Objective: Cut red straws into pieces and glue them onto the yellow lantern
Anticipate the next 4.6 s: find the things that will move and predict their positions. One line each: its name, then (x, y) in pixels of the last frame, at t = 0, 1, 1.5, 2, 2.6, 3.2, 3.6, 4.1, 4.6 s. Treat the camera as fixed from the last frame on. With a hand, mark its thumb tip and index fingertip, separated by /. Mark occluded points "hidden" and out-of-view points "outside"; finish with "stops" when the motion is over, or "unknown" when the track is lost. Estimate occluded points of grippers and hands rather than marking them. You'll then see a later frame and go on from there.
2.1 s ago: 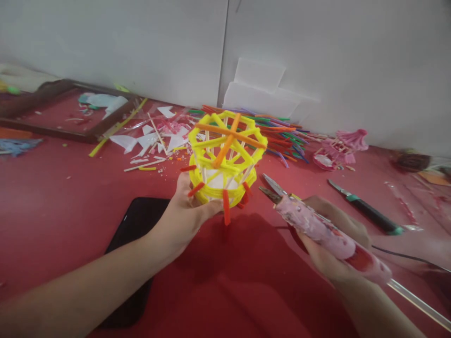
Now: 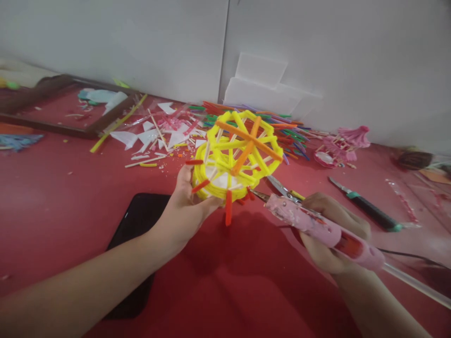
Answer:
yellow lantern frame: (236, 156) (233, 155) (231, 154) (212, 151) (215, 151) (214, 147) (222, 150) stops
pink hot glue gun: (319, 228) (317, 229) (317, 229) (312, 205) (308, 183) stops
short red straw piece: hidden hidden hidden (235, 199) (238, 203) (241, 209) (241, 212) (242, 209) (243, 207)
left hand: (226, 194)/(210, 166) (225, 192)/(205, 162) (223, 192)/(202, 161) (221, 188)/(200, 162) (224, 191)/(210, 168) (224, 191)/(216, 178) (229, 197)/(226, 174) (227, 195)/(238, 175) (226, 194)/(231, 165)

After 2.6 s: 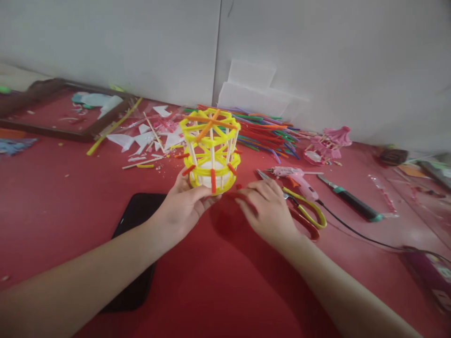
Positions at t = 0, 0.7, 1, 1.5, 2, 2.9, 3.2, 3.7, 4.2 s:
short red straw piece: (232, 199) (235, 204) (235, 207) (236, 204) (237, 202) (238, 201) (238, 202) (238, 203) (247, 197)
left hand: (219, 188)/(206, 167) (219, 188)/(211, 176) (223, 193)/(220, 173) (222, 192)/(232, 173) (220, 190)/(225, 165) (218, 189)/(226, 168) (219, 190)/(229, 171) (221, 190)/(228, 167) (222, 190)/(224, 167)
right hand: (244, 197)/(240, 194) (241, 208)/(239, 214) (239, 209)/(236, 213) (241, 208)/(232, 208) (244, 207)/(236, 205) (242, 206)/(241, 206) (244, 207)/(236, 205) (246, 206)/(238, 205) (254, 203)/(250, 204)

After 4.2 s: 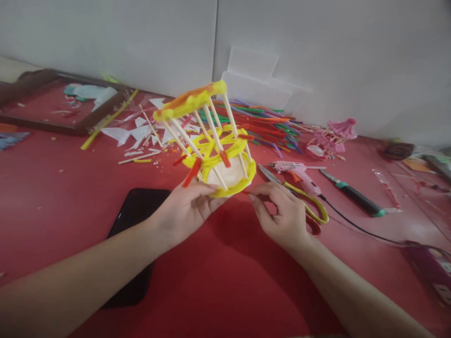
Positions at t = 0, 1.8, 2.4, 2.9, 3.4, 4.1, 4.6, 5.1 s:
yellow lantern frame: (209, 141) (246, 156) (246, 155) (247, 155) (248, 156) stops
short red straw piece: (247, 192) (263, 199) hidden hidden hidden hidden hidden (249, 211)
left hand: (221, 185)/(223, 161) (234, 201)/(205, 157) unknown
right hand: (255, 198)/(250, 199) (265, 201)/(268, 208) (267, 193)/(261, 215) (266, 196)/(264, 215) (265, 196)/(264, 217) (267, 199)/(260, 218) (266, 200)/(261, 221) (256, 201)/(255, 211)

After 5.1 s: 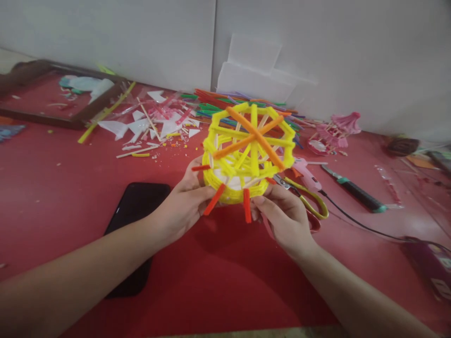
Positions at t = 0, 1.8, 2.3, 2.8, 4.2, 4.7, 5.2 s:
yellow lantern frame: (247, 153) (216, 140) (215, 140) (220, 143) hidden hidden (213, 139)
pink hot glue gun: (304, 171) hidden (295, 195) (289, 194) stops
short red straw piece: (247, 206) (206, 184) (204, 182) (207, 185) hidden hidden (203, 180)

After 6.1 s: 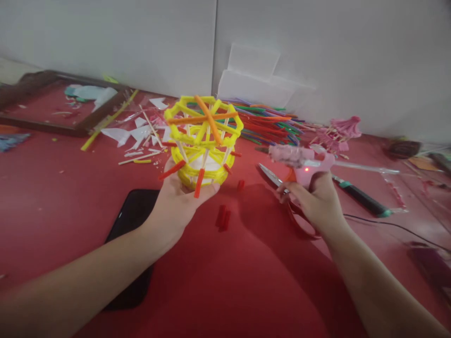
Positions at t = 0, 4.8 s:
yellow lantern frame: (203, 143) (238, 157)
pink hot glue gun: (302, 161) (296, 175)
short red straw piece: (199, 183) (219, 202)
short red straw piece: (221, 217) (253, 199)
left hand: (220, 182)/(216, 169) (241, 202)/(225, 162)
right hand: (286, 183)/(293, 183) (258, 205)/(252, 199)

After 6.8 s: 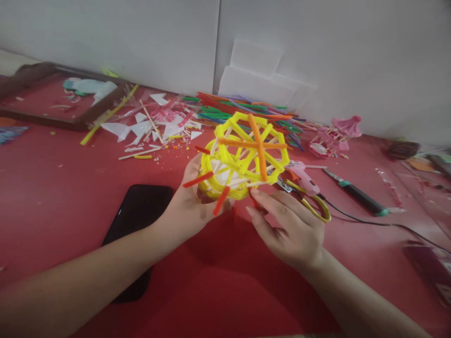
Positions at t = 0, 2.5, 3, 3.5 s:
yellow lantern frame: (242, 157) (211, 148) hidden hidden
pink hot glue gun: (300, 174) (296, 209) stops
short red straw piece: (221, 200) (173, 174) hidden hidden
short red straw piece: (251, 192) (210, 193) hidden hidden
left hand: (247, 196)/(235, 163) (218, 173)/(203, 159) unknown
right hand: (255, 207)/(248, 196) (286, 207)/(277, 199) (286, 208)/(280, 202) (285, 208)/(282, 205)

